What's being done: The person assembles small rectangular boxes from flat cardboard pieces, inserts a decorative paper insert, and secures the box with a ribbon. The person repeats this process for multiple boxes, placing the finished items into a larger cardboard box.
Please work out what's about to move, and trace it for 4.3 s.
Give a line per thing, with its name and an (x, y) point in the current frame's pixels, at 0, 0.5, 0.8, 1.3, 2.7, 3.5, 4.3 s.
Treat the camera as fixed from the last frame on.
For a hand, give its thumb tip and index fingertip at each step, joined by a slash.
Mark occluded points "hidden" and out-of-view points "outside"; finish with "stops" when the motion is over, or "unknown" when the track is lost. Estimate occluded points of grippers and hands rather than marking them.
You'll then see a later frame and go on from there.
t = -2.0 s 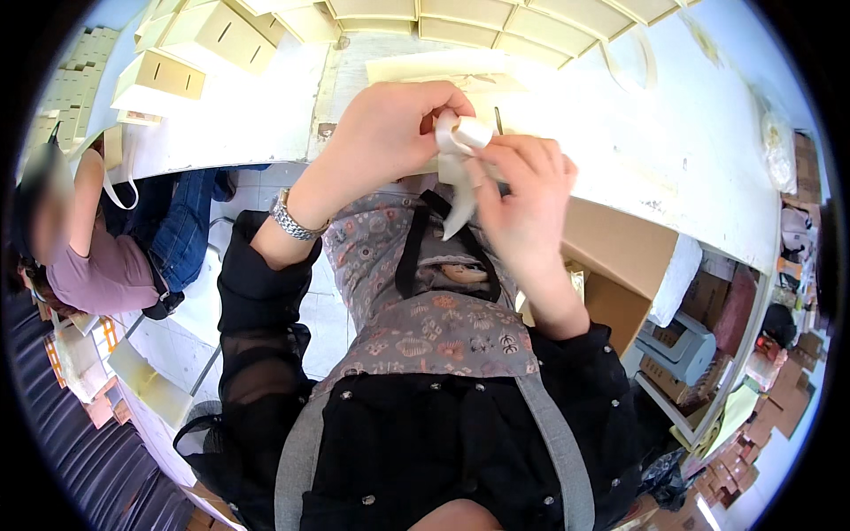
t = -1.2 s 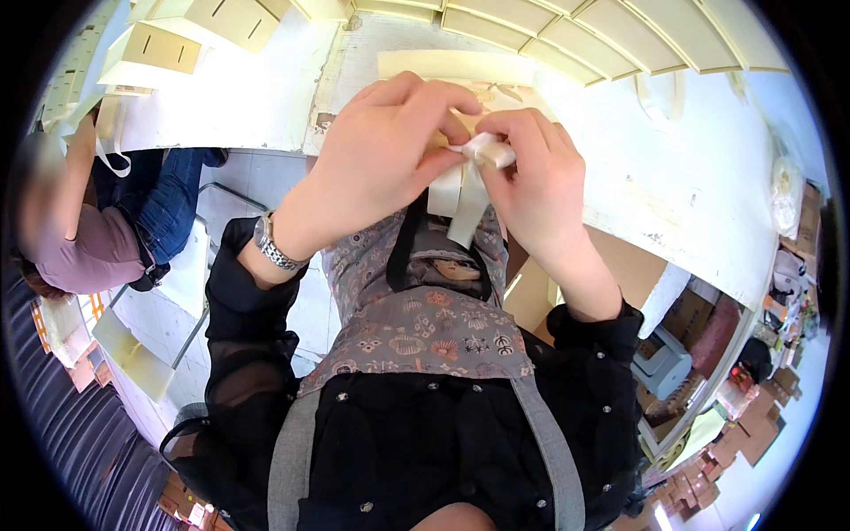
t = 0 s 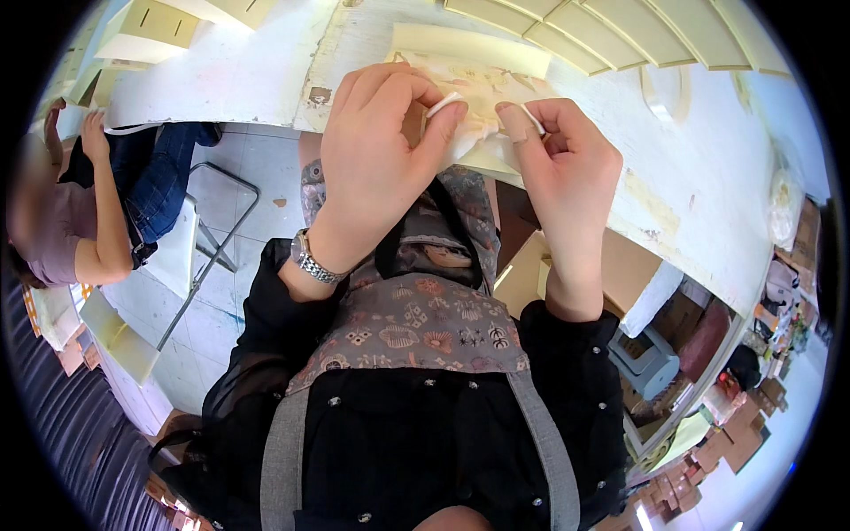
white satin ribbon: (478, 130) (482, 135) (478, 137) (459, 153) hidden hidden hidden
cream floral gift box: hidden hidden hidden hidden outside (396, 59) (467, 122)
left hand: (444, 109)/(427, 103) (425, 112)/(404, 120) (419, 116)/(401, 129) (345, 57)/(404, 52) (207, 10)/outside (368, 124)/(317, 49) (398, 150)/(385, 97)
right hand: (509, 117)/(529, 129) (543, 125)/(549, 149) (545, 128)/(550, 155) (512, 135)/(513, 115) (624, 271)/(624, 234) (423, 102)/(467, 57) (513, 161)/(550, 122)

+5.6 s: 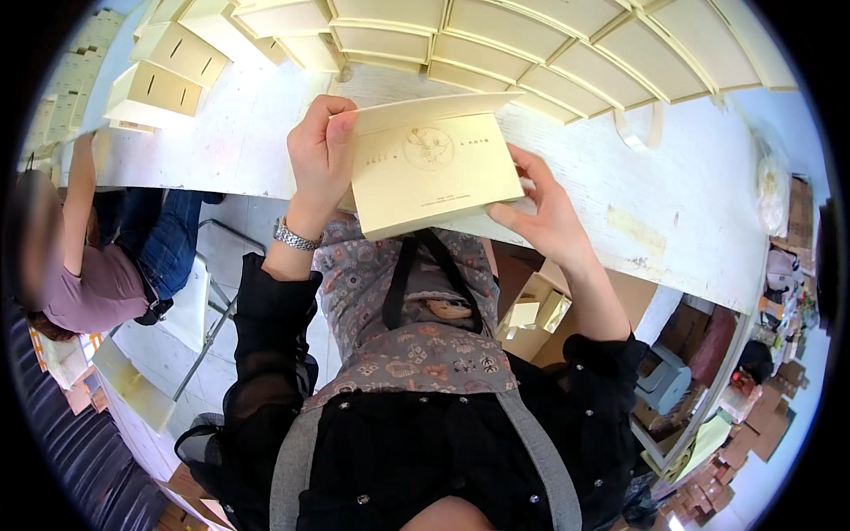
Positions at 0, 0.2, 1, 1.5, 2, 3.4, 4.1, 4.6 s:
cream floral gift box: (432, 166) (441, 173) (413, 211) (420, 215) (407, 229) (392, 149) (417, 163) (417, 163)
white satin ribbon: hidden hidden hidden (400, 231) (380, 236) (553, 213) (510, 269) (500, 232)
left hand: (354, 110)/(358, 115) (366, 129)/(370, 128) (342, 147)/(337, 147) (361, 192)/(347, 167) (351, 217)/(353, 205) (374, 199)/(365, 164) (449, 307)/(459, 253) (434, 286)/(438, 290)
right hand: (490, 206)/(504, 146) (484, 201)/(509, 145) (479, 169)/(440, 207) (464, 229)/(457, 205) (490, 208)/(471, 208) (594, 210)/(578, 197) (561, 253)/(563, 236) (424, 309)/(413, 275)

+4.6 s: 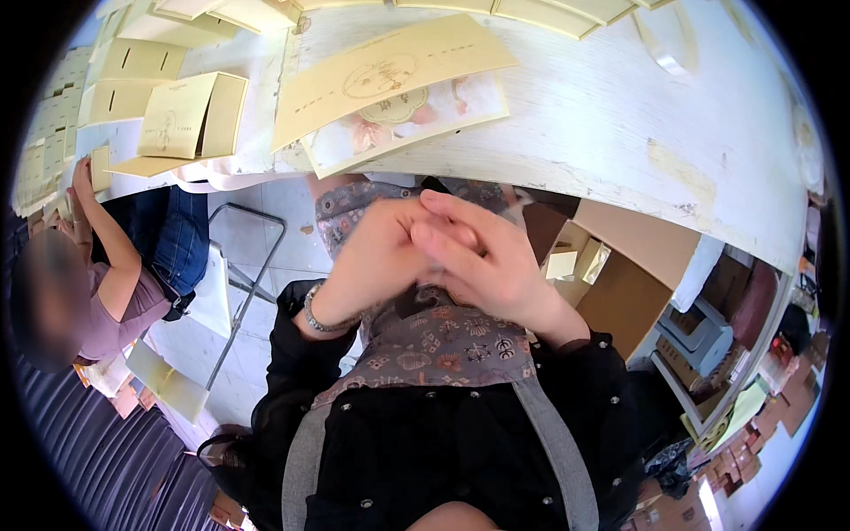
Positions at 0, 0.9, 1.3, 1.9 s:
cream floral gift box: (396, 100) (407, 140) (406, 120) (429, 121)
white satin ribbon: (517, 173) (485, 102) (505, 155) (495, 142)
left hand: (445, 246)/(451, 251) (387, 266)/(390, 164) (292, 120)/(367, 105) (389, 106)/(432, 78)
right hand: (434, 276)/(410, 238) (499, 121)/(487, 116) (514, 163)/(514, 146) (501, 150)/(504, 133)

